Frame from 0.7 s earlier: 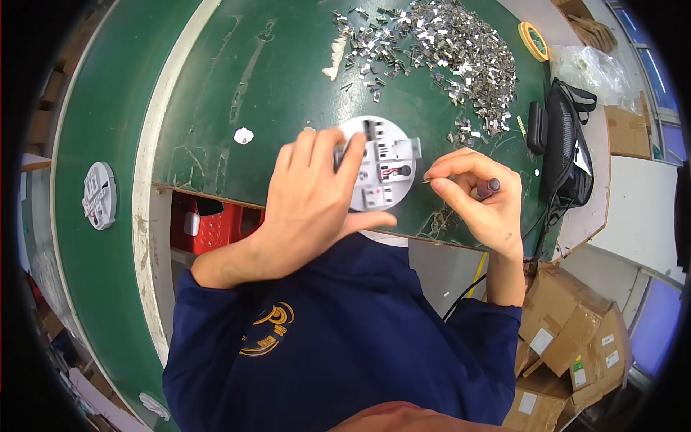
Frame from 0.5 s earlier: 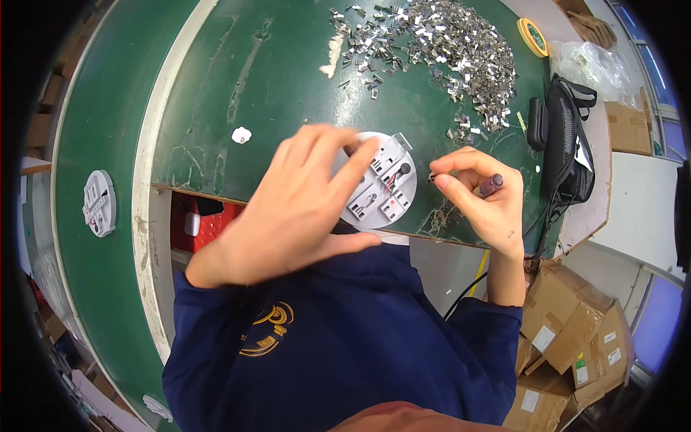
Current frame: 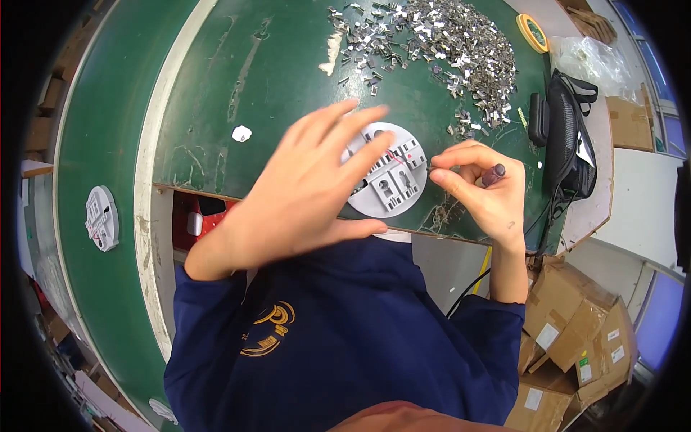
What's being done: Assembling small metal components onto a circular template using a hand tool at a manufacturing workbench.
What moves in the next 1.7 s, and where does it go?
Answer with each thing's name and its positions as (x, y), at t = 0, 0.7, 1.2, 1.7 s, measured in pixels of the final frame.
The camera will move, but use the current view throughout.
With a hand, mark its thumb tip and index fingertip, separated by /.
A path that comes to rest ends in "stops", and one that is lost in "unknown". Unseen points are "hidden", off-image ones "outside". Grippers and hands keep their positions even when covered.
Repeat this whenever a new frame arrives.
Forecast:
round white plastic template: (382, 171) (386, 186) (386, 183) (384, 178)
dark-handled screwdriver: (492, 175) (465, 175) (459, 167) (451, 166)
small metal clip: (431, 166) (410, 169) (408, 164) (399, 162)
left hand: (370, 228)/(378, 136) (380, 178)/(392, 160) (382, 177)/(390, 167) (380, 173)/(388, 162)
right hand: (436, 172)/(432, 159) (424, 171)/(424, 162) (421, 167)/(420, 158) (415, 166)/(413, 158)

